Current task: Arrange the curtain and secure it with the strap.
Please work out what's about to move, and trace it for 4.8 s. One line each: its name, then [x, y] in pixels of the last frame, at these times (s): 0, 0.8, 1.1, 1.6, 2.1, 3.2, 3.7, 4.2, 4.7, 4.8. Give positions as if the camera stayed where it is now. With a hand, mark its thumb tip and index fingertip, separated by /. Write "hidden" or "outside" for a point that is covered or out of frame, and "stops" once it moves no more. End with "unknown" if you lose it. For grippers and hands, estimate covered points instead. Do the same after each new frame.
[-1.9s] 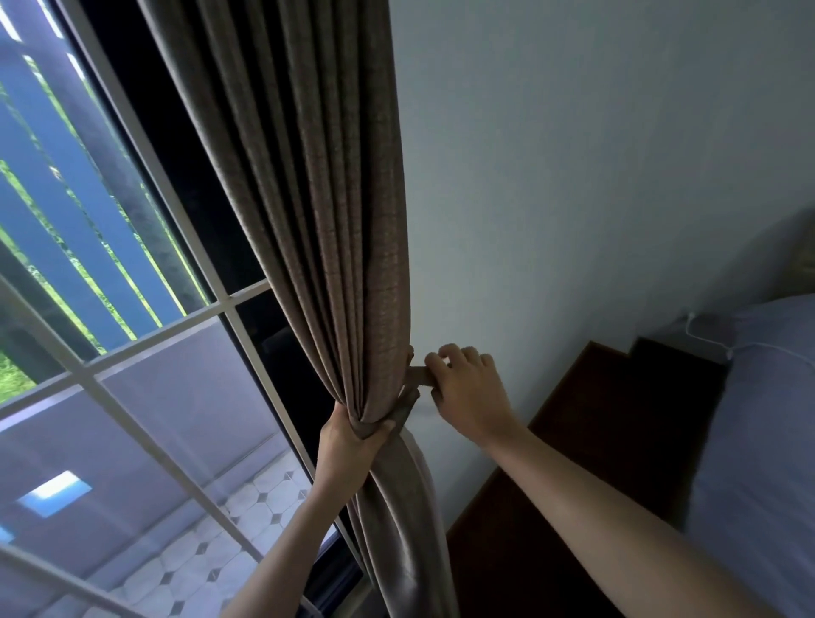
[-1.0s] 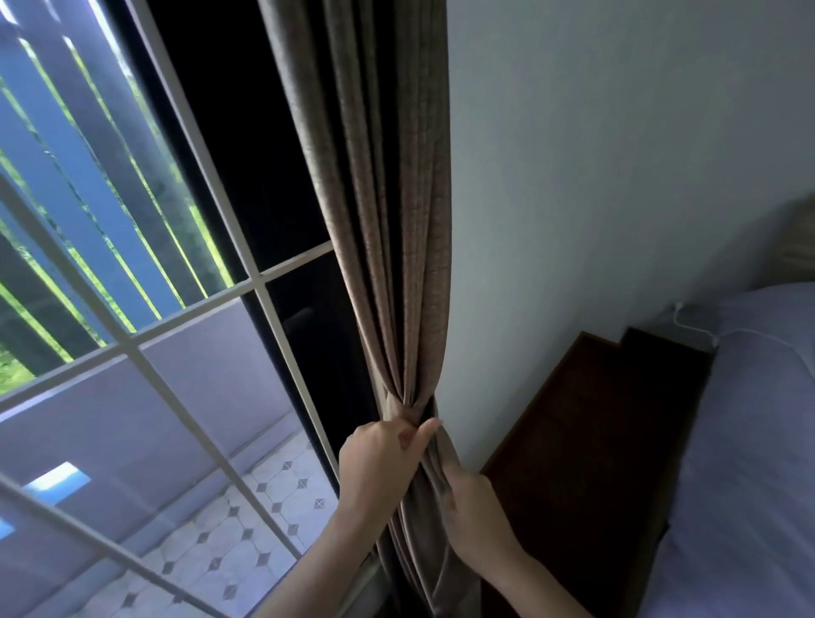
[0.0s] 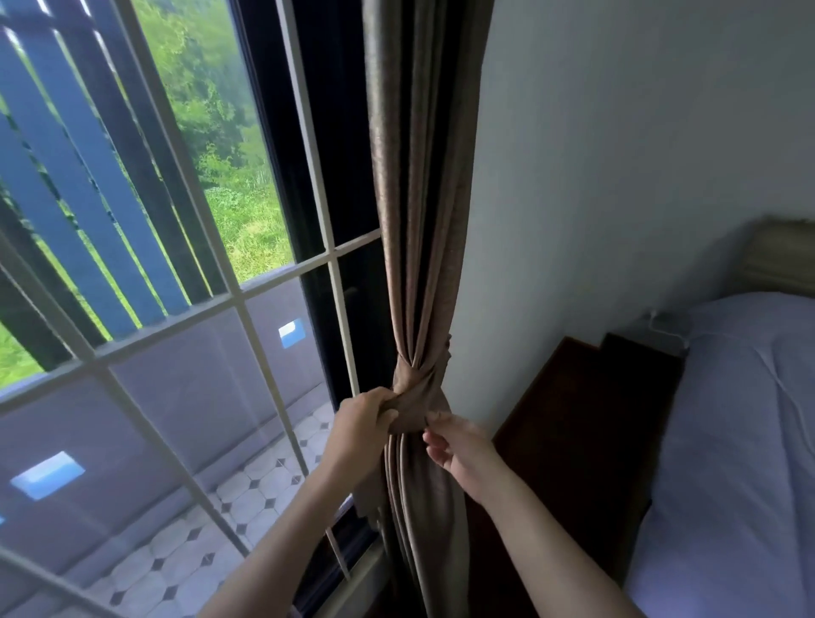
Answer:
brown pleated curtain: [423, 261] [430, 259] [437, 254] [441, 256] [443, 258] [420, 251] [509, 220] [554, 212] [557, 227] [555, 225]
brown fabric curtain strap: [413, 405] [383, 415] [396, 406] [387, 435] [384, 421] [370, 413] [412, 399] [479, 364] [481, 356] [482, 355]
left hand: [390, 406]/[396, 395] [367, 496]/[375, 488] [409, 441]/[408, 424] [365, 481]/[365, 468] [411, 475]/[390, 437] [353, 413]/[358, 403] [381, 398]/[396, 394] [450, 353]/[457, 353] [452, 341]/[444, 340] [453, 340]/[439, 326]
right hand: [426, 417]/[428, 418] [405, 412]/[404, 406] [403, 420]/[399, 412] [404, 418]/[410, 415] [401, 428]/[406, 419] [384, 362]/[367, 347] [434, 390]/[436, 342] [487, 367]/[497, 339] [497, 348]/[500, 337] [498, 345]/[496, 337]

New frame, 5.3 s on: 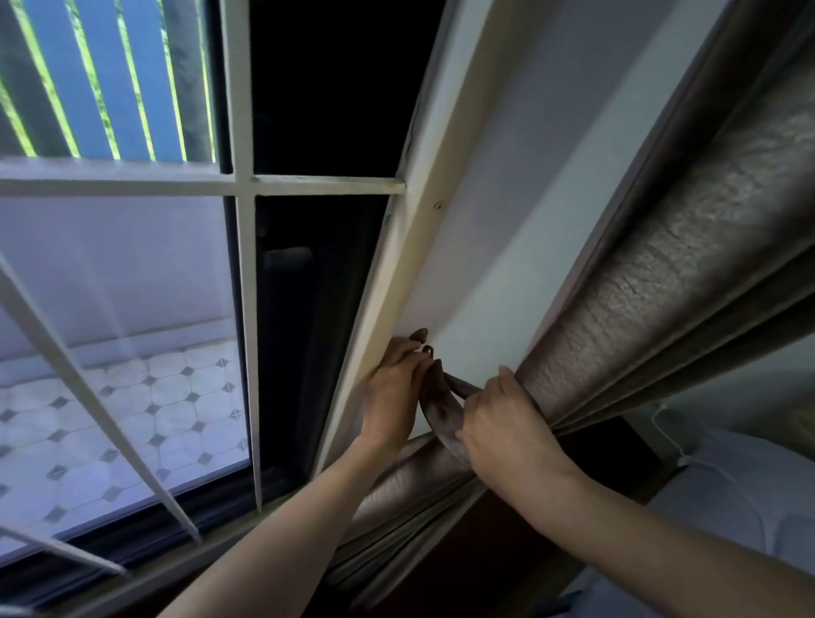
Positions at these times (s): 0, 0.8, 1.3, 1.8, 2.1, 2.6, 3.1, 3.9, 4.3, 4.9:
brown pleated curtain: [649, 306] [641, 308] [633, 303] [623, 305] [582, 306] [509, 278] [469, 274] [438, 275] [426, 265] [463, 285]
brown fabric curtain strap: [444, 414] [446, 413] [442, 422] [439, 418] [465, 431] [441, 428] [438, 427] [423, 437] [411, 433] [428, 453]
left hand: [423, 359]/[429, 354] [425, 358]/[428, 347] [423, 367]/[421, 357] [425, 409]/[441, 390] [449, 432]/[447, 402] [423, 407]/[426, 400] [446, 448]/[426, 420] [427, 443]/[416, 412] [404, 417]/[403, 410] [426, 418]/[402, 402]
right hand: [465, 424]/[483, 409] [470, 420]/[480, 407] [461, 415]/[475, 405] [481, 442]/[480, 440] [502, 458]/[482, 444] [471, 431]/[475, 428] [448, 423]/[440, 433] [426, 441]/[405, 442] [433, 423]/[429, 430] [475, 399]/[464, 382]

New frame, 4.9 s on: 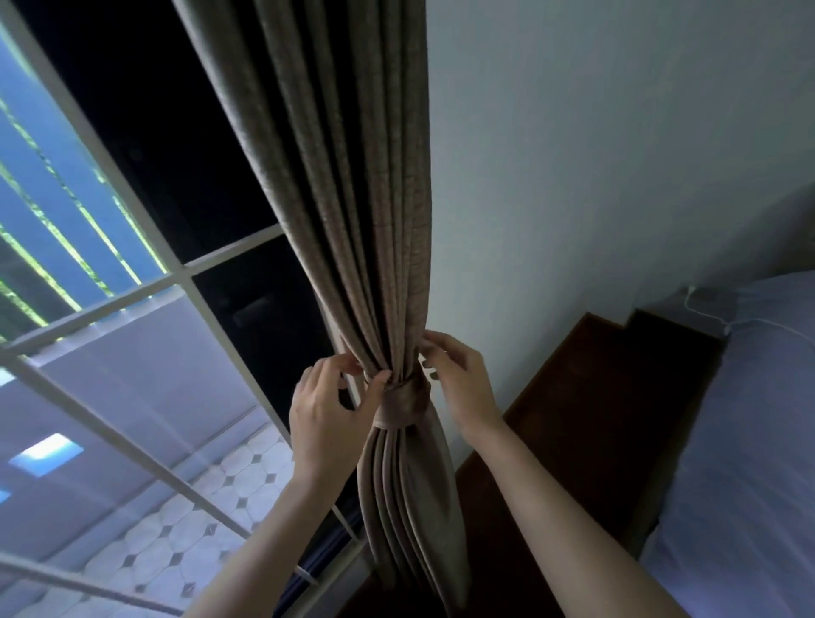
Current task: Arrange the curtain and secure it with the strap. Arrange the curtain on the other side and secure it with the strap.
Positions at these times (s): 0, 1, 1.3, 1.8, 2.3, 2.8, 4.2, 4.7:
brown pleated curtain: [365, 268] [353, 274] [367, 274] [370, 267] [372, 273] [378, 278] hidden hidden
brown fabric curtain strap: [401, 401] [390, 394] [390, 394] [386, 393] [392, 390] [392, 390] hidden hidden
left hand: [380, 375]/[359, 373] [373, 429]/[368, 449] [349, 399]/[348, 386] [365, 374]/[364, 372] [367, 427]/[366, 416] [362, 425]/[370, 428] unknown
right hand: [420, 345]/[408, 337] [415, 408]/[413, 418] [434, 380]/[433, 358] [405, 367]/[404, 362] [420, 402]/[424, 374] [424, 405]/[422, 413] outside unknown

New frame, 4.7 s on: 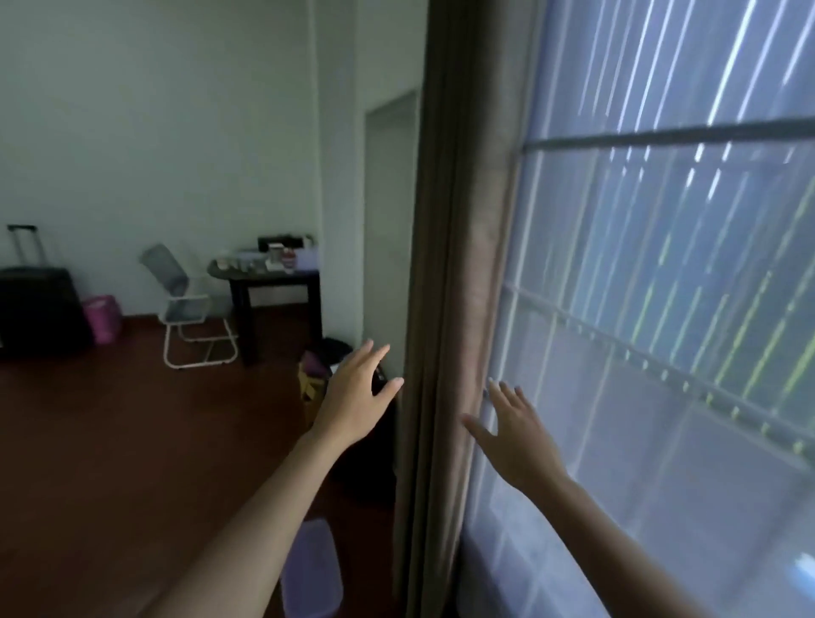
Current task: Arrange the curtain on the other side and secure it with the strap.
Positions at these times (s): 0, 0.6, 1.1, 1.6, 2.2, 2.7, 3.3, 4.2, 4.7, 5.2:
brown pleated curtain: [452, 293] [452, 293] [452, 293] [454, 215] [452, 237] [433, 269] [450, 266] [455, 273] [450, 272] [445, 267]
left hand: [399, 376]/[387, 341] [360, 232]/[363, 227] [382, 213]/[386, 208] [425, 180]/[428, 184] [402, 237]/[400, 238] [393, 239]/[388, 237] [389, 244]/[397, 236] [389, 250]/[398, 249] [391, 252]/[384, 258] [390, 248]/[394, 257]
right hand: [463, 412]/[492, 372] [386, 243]/[396, 214] [383, 206]/[395, 175] [390, 214]/[408, 189] [376, 217]/[388, 191] [415, 196]/[408, 153] [407, 283]/[412, 242] [381, 308]/[390, 270] [378, 296]/[385, 263] [415, 224]/[419, 191]

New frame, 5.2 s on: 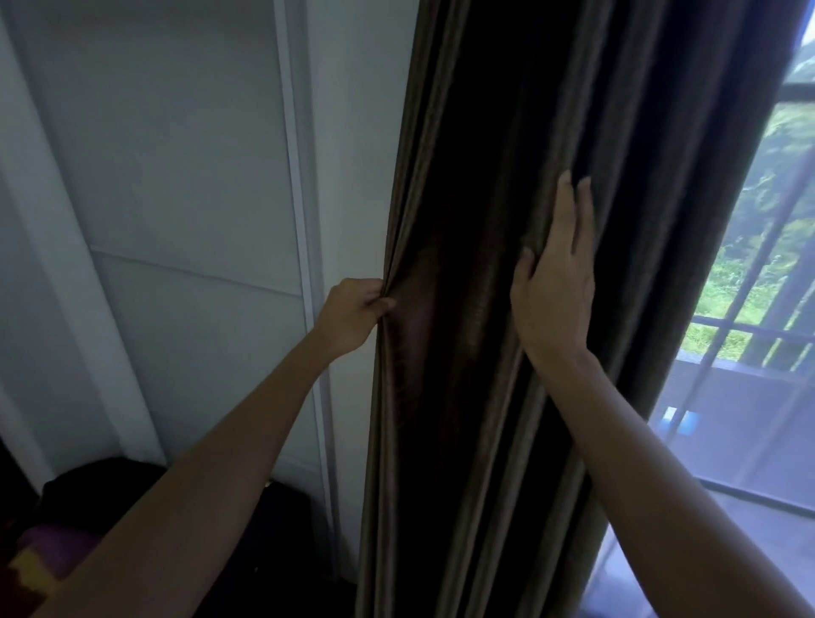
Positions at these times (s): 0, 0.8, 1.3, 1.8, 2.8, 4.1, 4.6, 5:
brown pleated curtain: [509, 306] [539, 324] [535, 328] [534, 333] [537, 328] [535, 340] [549, 319] [553, 313]
left hand: [394, 300]/[384, 312] [404, 330]/[411, 325] [407, 336]/[419, 332] [414, 344]/[416, 336] [414, 339]/[416, 328] [423, 355]/[426, 350] [437, 357]/[445, 347] [440, 360]/[446, 347]
right hand: [537, 250]/[575, 178] [443, 382]/[457, 318] [412, 409]/[413, 359] [391, 441]/[405, 388] [484, 375]/[492, 316] [405, 458]/[405, 405] [621, 274]/[660, 225] [524, 379]/[543, 320]

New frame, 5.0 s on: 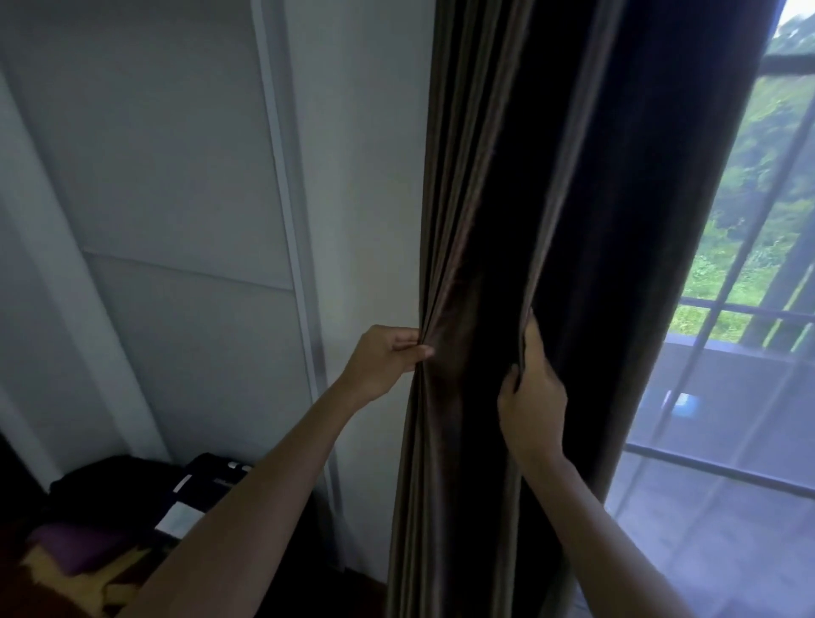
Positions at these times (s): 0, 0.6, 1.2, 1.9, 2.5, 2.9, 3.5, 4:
brown pleated curtain: [541, 299] [528, 326] [531, 336] [532, 329] [488, 329] [480, 325] [488, 324] [492, 328]
left hand: [430, 350]/[437, 337] [424, 348]/[435, 341] [426, 358]/[436, 351] [432, 354]/[436, 346] [440, 357]/[446, 348] [439, 357]/[445, 350] [454, 366]/[453, 363] [461, 367]/[455, 376]
right hand: [514, 366]/[531, 307] [432, 434]/[433, 366] [424, 438]/[424, 386] [631, 283]/[670, 241] [532, 410]/[522, 340] [459, 440]/[451, 375] [442, 439]/[437, 391] [445, 422]/[452, 399]

